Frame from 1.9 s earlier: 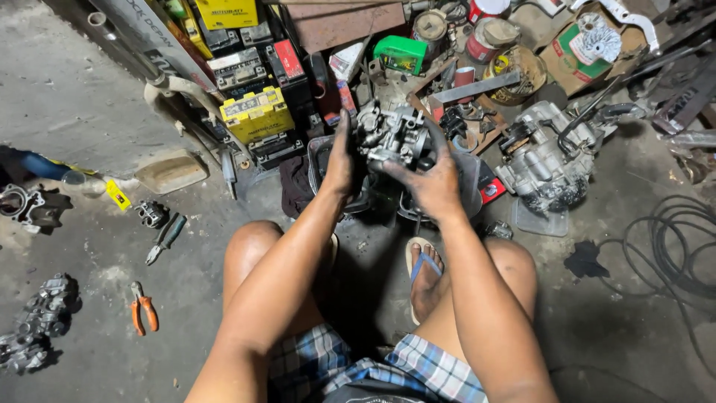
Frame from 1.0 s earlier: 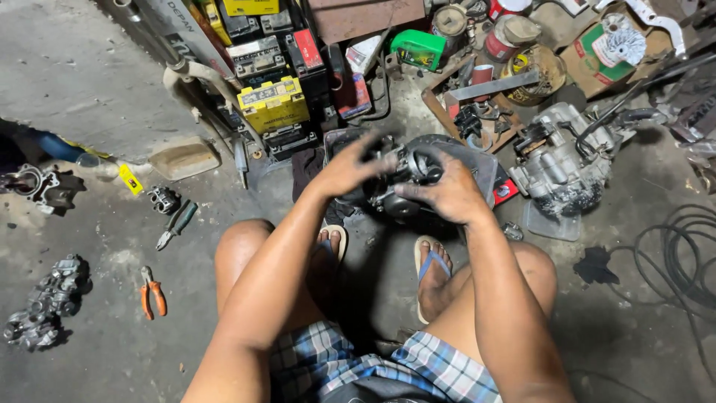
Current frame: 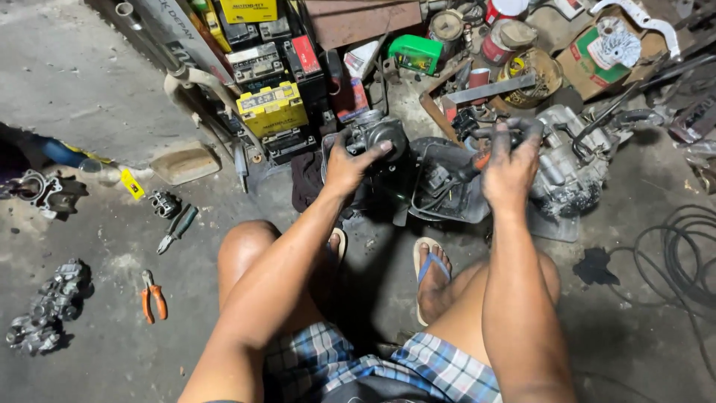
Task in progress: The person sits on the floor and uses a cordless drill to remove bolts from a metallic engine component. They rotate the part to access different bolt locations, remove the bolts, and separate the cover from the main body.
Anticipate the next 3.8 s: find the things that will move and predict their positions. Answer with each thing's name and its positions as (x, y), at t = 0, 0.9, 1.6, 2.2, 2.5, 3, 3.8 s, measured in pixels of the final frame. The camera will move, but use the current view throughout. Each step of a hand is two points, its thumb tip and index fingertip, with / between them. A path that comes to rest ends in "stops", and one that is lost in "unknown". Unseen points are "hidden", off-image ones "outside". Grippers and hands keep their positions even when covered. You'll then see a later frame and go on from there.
metal carburetor body: (367, 143) (358, 128) (356, 128) (345, 126) stops
orange and black screwdriver: (488, 157) (515, 158) (448, 158) (434, 168) stops
round black carburetor cover: (387, 141) (371, 121) (362, 117) (367, 120) (372, 123) (376, 128) (376, 130)
left hand: (386, 143)/(354, 130) (363, 125)/(345, 132) (352, 115)/(355, 126) (357, 123)/(328, 127) (378, 132)/(319, 117) (381, 135)/(316, 113) (384, 135)/(315, 114)
right hand: (498, 127)/(506, 125) (576, 136)/(541, 151) (432, 170)/(450, 148) (418, 178)/(431, 156) (431, 172)/(440, 154) (423, 182)/(437, 154) (443, 164)/(444, 159)

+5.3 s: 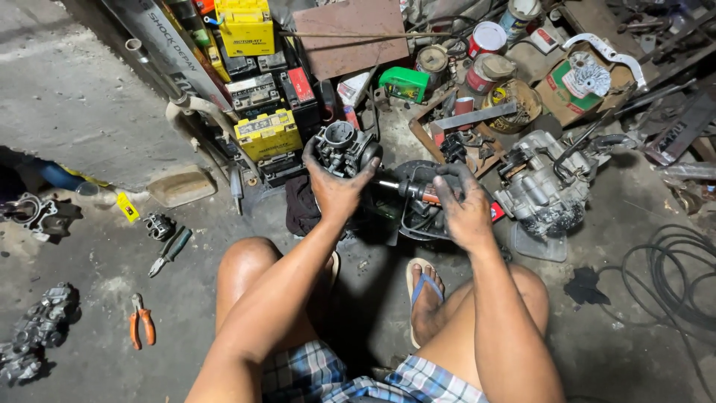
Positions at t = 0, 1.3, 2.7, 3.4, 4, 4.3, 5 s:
right hand: (437, 180)/(434, 172) (415, 201)/(416, 187) (443, 181)/(436, 173) (427, 187)/(439, 165) (426, 186)/(442, 169) (428, 183)/(442, 167) (435, 180)/(439, 173)

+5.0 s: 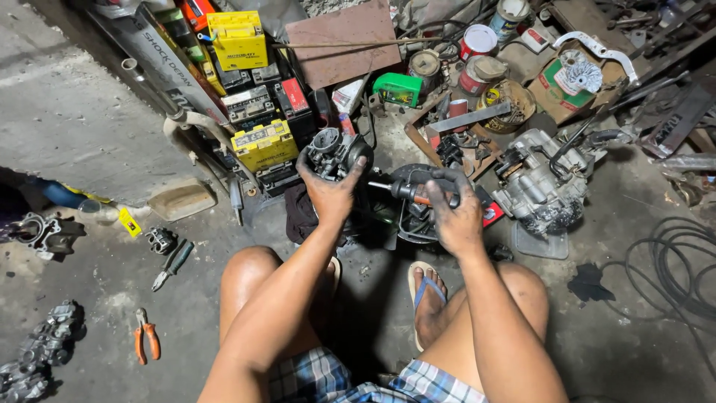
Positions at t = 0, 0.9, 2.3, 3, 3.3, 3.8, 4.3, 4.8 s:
orange and black screwdriver: (418, 194) (419, 192) (420, 188) (425, 189) (429, 187) (432, 178) stops
right hand: (428, 184)/(432, 177) (418, 193)/(439, 171) (422, 182)/(436, 166) (426, 181)/(442, 166) (419, 182)/(445, 163) (447, 175)/(468, 158) (446, 170)/(455, 163) (442, 172)/(457, 162)

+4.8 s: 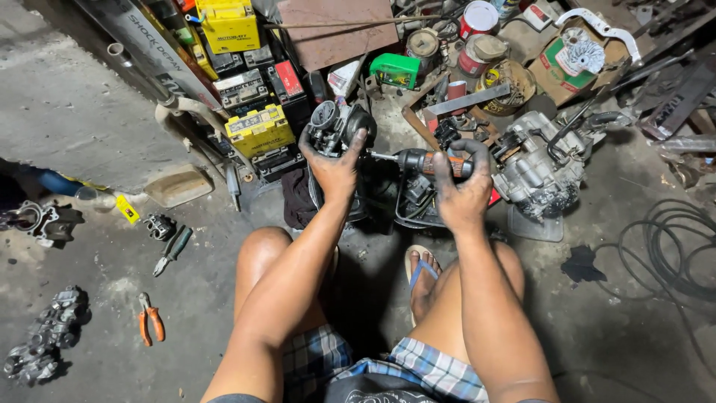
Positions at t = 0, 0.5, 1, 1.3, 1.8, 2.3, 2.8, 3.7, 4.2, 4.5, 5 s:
metal carburetor body: (329, 128) (330, 129) (327, 129) (327, 130) (342, 137) (343, 145) (345, 144) stops
orange and black screwdriver: (430, 162) (432, 157) (434, 158) (435, 159) (417, 169) (389, 170) stops
round black carburetor cover: (360, 128) (361, 129) (355, 127) (354, 126) (360, 129) (371, 140) stops
left hand: (363, 133)/(305, 125) (365, 134)/(310, 129) (355, 129)/(309, 130) (351, 130)/(308, 134) (349, 133)/(330, 141) (370, 144)/(328, 144) (372, 145)/(328, 145) stops
right hand: (438, 156)/(454, 146) (437, 157)/(470, 144) (436, 161)/(467, 147) (440, 159)/(465, 149) (401, 166)/(407, 161) (373, 165)/(380, 163) stops

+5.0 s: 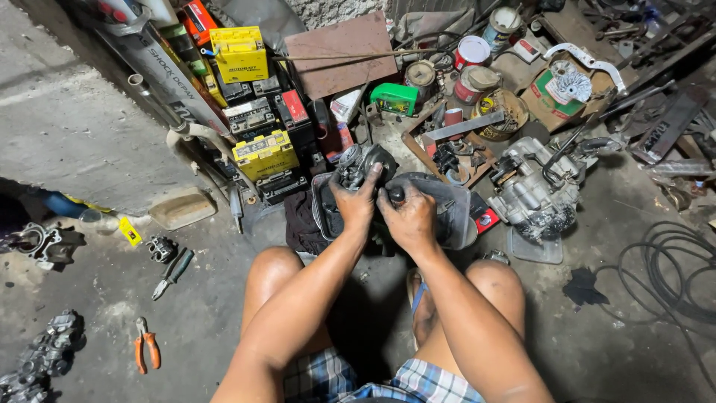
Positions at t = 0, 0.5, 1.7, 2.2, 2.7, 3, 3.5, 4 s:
metal carburetor body: (354, 168) (354, 167) (354, 168) (353, 168) (352, 168) (354, 167) (366, 175) (376, 174)
orange and black screwdriver: (396, 195) (395, 194) (393, 193) (393, 193) (391, 194) (402, 191) (458, 178) hidden
round black carburetor cover: (380, 165) (379, 164) (379, 164) (378, 163) (378, 163) (379, 162) (387, 169) (396, 170)
left hand: (376, 168)/(338, 172) (375, 166)/(338, 172) (375, 166)/(339, 172) (374, 167)/(339, 173) (374, 165)/(339, 173) (372, 165)/(341, 173) (384, 171)/(351, 177) (392, 171)/(360, 179)
right hand: (380, 190)/(386, 189) (379, 190)/(388, 188) (381, 189)/(386, 189) (379, 194)/(387, 195) (381, 193)/(386, 191) (386, 187)/(390, 186) (446, 189)/(451, 180) (426, 209)/(430, 208)

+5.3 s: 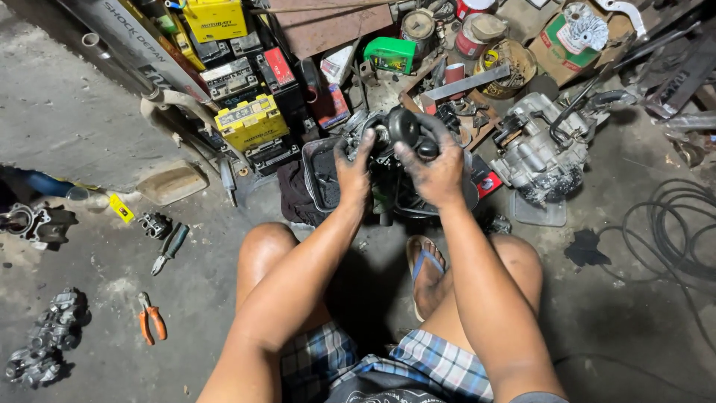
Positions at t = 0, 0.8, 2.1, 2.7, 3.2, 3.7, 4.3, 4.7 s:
orange and black screwdriver: (426, 148) hidden (437, 158) (438, 156) (454, 155) (444, 155) (431, 154) (424, 147)
round black carburetor cover: (403, 127) (442, 123) (417, 200) (417, 200) (417, 200) (417, 200) hidden hidden
metal coil spring: hidden (383, 135) (390, 137) (410, 137) (420, 164) (426, 182) hidden hidden
left hand: (366, 134)/(345, 139) (364, 135)/(341, 141) (370, 134)/(345, 142) (377, 134)/(348, 140) (358, 134)/(339, 141) (362, 135)/(340, 144) (374, 136)/(350, 139) (389, 140)/(353, 138)
right hand: (394, 146)/(410, 120) (433, 131)/(449, 118) (404, 159)/(410, 132) (397, 147)/(410, 130) (435, 178)/(444, 160) (439, 191)/(449, 187) (400, 148)/(410, 141) (399, 146)/(411, 143)

